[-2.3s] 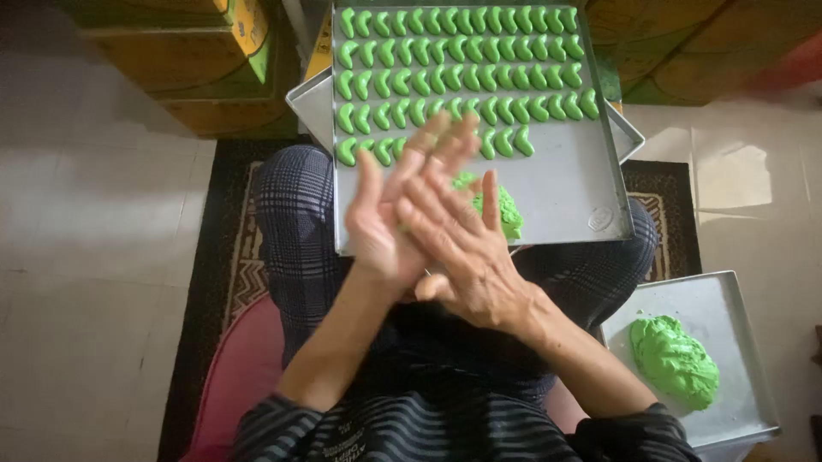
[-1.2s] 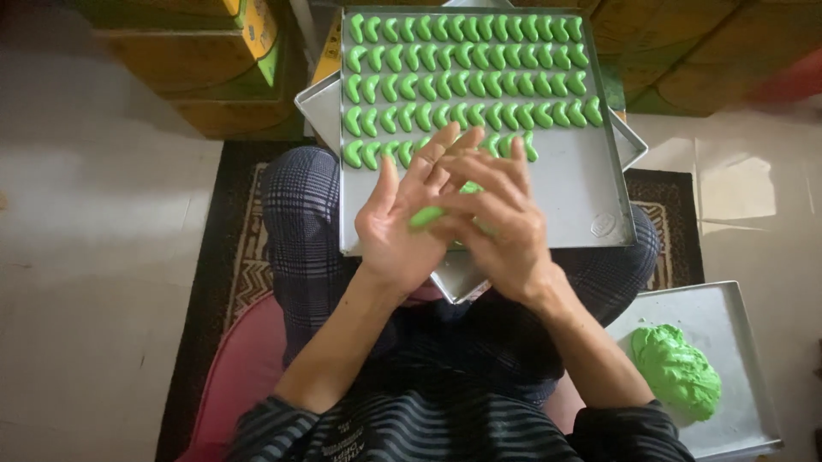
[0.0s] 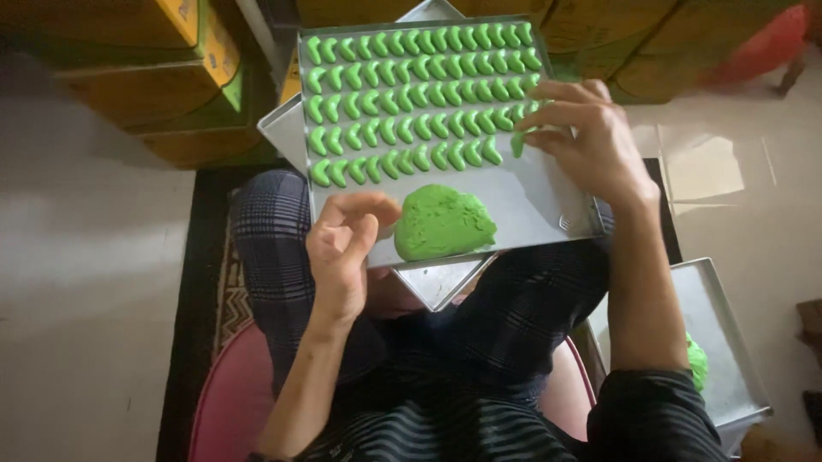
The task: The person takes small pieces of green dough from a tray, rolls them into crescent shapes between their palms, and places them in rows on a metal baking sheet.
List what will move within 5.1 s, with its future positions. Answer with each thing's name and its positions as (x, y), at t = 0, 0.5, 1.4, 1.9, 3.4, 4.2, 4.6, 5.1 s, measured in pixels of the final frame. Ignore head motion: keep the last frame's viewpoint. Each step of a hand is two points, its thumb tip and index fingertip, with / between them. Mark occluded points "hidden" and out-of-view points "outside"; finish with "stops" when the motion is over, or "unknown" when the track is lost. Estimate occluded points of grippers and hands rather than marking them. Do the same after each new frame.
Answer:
large green dough lump: (443, 222) (443, 222) (395, 234) (405, 239) (485, 207) (466, 218) stops
small green dough piece: (518, 144) (505, 149) stops
small green dough piece: hidden hidden hidden hidden (530, 207) (472, 199) (460, 205) (445, 205)
left hand: (374, 215)/(379, 202) (371, 215)/(377, 204) (366, 214)/(370, 191) (376, 217)/(381, 200) (497, 248)/(509, 215) (484, 222)/(472, 183) (456, 205)/(461, 193) (438, 202)/(445, 185)
right hand: (525, 140)/(520, 127) (505, 146)/(503, 137) (391, 283)/(387, 235) (402, 255)/(400, 232) (528, 207)/(528, 193) (483, 198)/(474, 183) (454, 219)/(464, 202) (490, 237)/(491, 209)

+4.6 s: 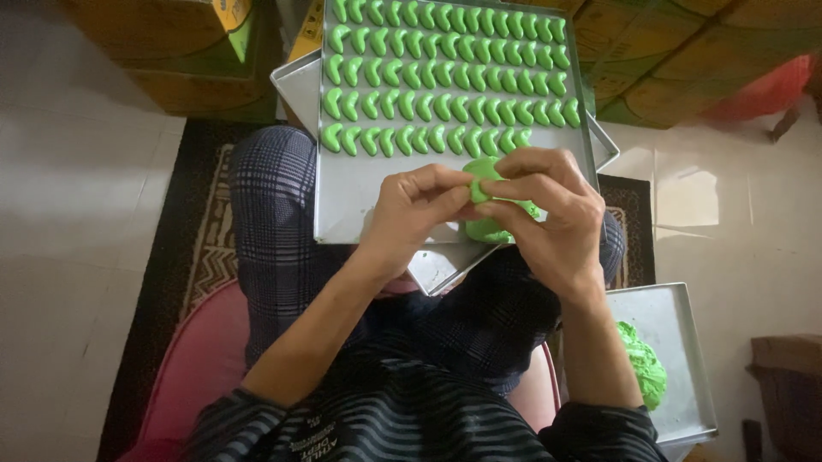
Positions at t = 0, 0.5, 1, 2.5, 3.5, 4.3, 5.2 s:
small green dough piece: (479, 190) (460, 189) (472, 196) (467, 193) (456, 195) (459, 197) hidden
left hand: (474, 189)/(479, 178) (455, 184)/(464, 168) (474, 207)/(479, 179) (472, 194)/(476, 181) (451, 182)/(474, 178) (457, 194)/(469, 188) (401, 164)/(439, 170)
right hand: (473, 203)/(487, 186) (503, 227)/(509, 199) (506, 205)/(511, 199) (474, 200)/(481, 182) (458, 210)/(463, 188) (485, 198)/(494, 194) (408, 203)/(407, 162)

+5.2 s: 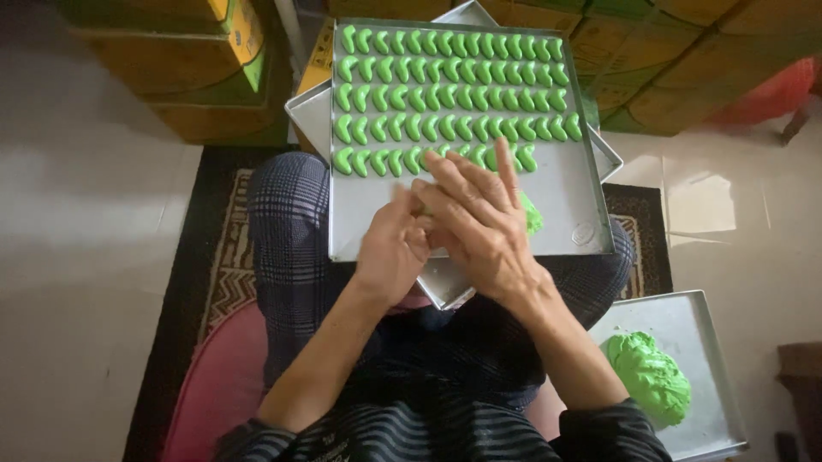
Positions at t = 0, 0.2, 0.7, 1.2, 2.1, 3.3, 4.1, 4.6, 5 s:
small green dough piece: hidden hidden hidden hidden (392, 242) (531, 148) (561, 154) (560, 153) (576, 146)
left hand: (410, 184)/(447, 188) (348, 155)/(414, 123) (350, 154)/(420, 118) (358, 152)/(436, 120) (363, 161)/(440, 134) (430, 197)/(442, 173) (418, 198)/(432, 185) (419, 199)/(433, 187) (424, 203)/(432, 189)
right hand: (418, 221)/(416, 182) (382, 290)/(378, 201) (412, 323)/(382, 215) (413, 311)/(390, 213) (411, 303)/(391, 208) (534, 147)/(530, 138) (558, 146)/(543, 140) (550, 168)/(549, 149) (496, 241)/(501, 216)

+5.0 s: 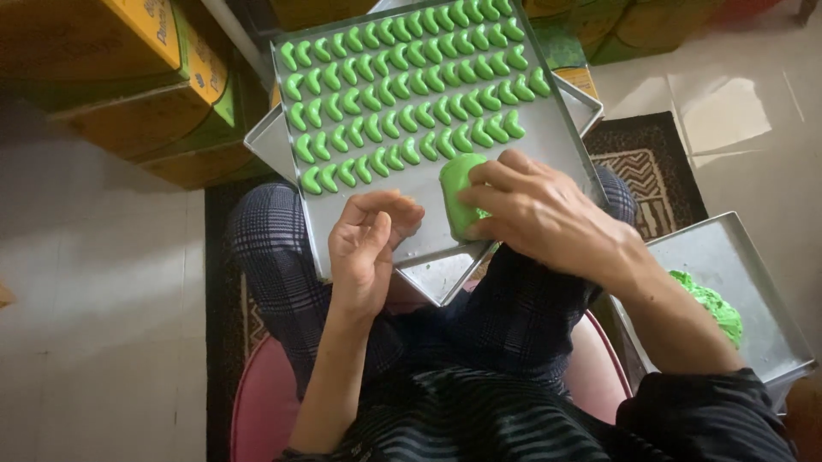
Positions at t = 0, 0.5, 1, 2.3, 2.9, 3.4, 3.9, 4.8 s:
small green dough piece: hidden hidden (496, 162) (411, 196) hidden hidden hidden (359, 244)
left hand: (386, 213)/(393, 196) (388, 213)/(396, 197) (415, 210)/(420, 190) (414, 184)/(425, 180) (296, 164)/(362, 116) (303, 163)/(383, 118) (259, 168)/(335, 104) (299, 176)/(378, 126)
right hand: (468, 235)/(468, 206) (481, 193)/(476, 185) (496, 161)/(496, 140) (410, 200)/(406, 181) (365, 294)/(338, 218) (372, 314)/(335, 215) (389, 322)/(342, 225) (386, 310)/(350, 209)

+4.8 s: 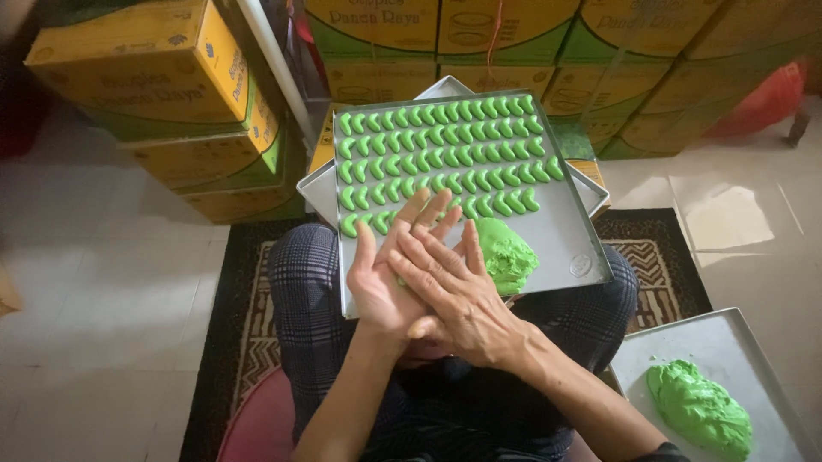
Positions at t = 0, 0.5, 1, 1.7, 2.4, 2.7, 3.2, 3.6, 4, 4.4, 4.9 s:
small green dough piece: (401, 281) (405, 274) (409, 268) (433, 253) (548, 201) (541, 199) (533, 198) stops
small green dough piece: hidden hidden hidden hidden hidden hidden hidden hidden hidden (530, 234) (464, 241)
left hand: (355, 220)/(423, 188) (332, 218)/(393, 181) (350, 215)/(413, 178) (422, 249)/(434, 238) (405, 253)/(416, 239) (406, 255)/(416, 239) (408, 256)/(417, 242) (411, 256)/(418, 243) (414, 256)/(422, 244) (444, 259)/(450, 245) (458, 240)/(455, 221)
right hand: (412, 346)/(391, 253) (415, 367)/(388, 273) (420, 281)/(413, 248) (441, 247)/(429, 236) (555, 199)/(549, 192) (549, 195)/(538, 181) (514, 234)/(503, 220) (497, 276)/(495, 255) (519, 255)/(518, 248) (540, 226)/(527, 216) (458, 260)/(466, 223)

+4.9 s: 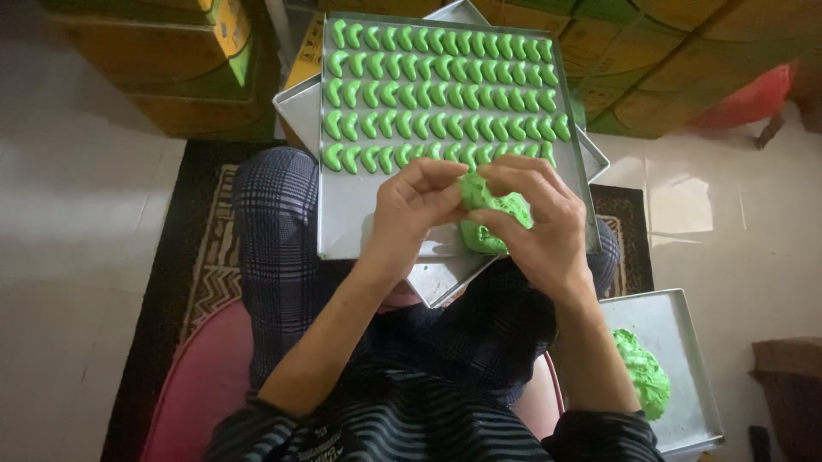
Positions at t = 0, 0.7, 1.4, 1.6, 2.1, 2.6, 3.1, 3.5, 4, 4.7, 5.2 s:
small green dough piece: (474, 190) (466, 192) (455, 194) (447, 191) (445, 195) (457, 203) (455, 202) (455, 203) (454, 200) (464, 201) (445, 203)
left hand: (465, 188)/(463, 167) (461, 194)/(472, 171) (449, 192)/(457, 171) (450, 203)/(454, 169) (442, 194)/(449, 176) (452, 195)/(463, 193) (448, 194)/(458, 198) (453, 198)/(458, 190) (450, 201)/(456, 179) (459, 197)/(462, 190) (467, 214)/(465, 189)
right hand: (466, 211)/(483, 170) (461, 202)/(468, 184) (501, 183)/(508, 174) (513, 197)/(511, 190) (489, 214)/(494, 199) (444, 217)/(450, 186) (444, 212)/(447, 190) (449, 209)/(452, 197) (475, 212)/(480, 193) stops

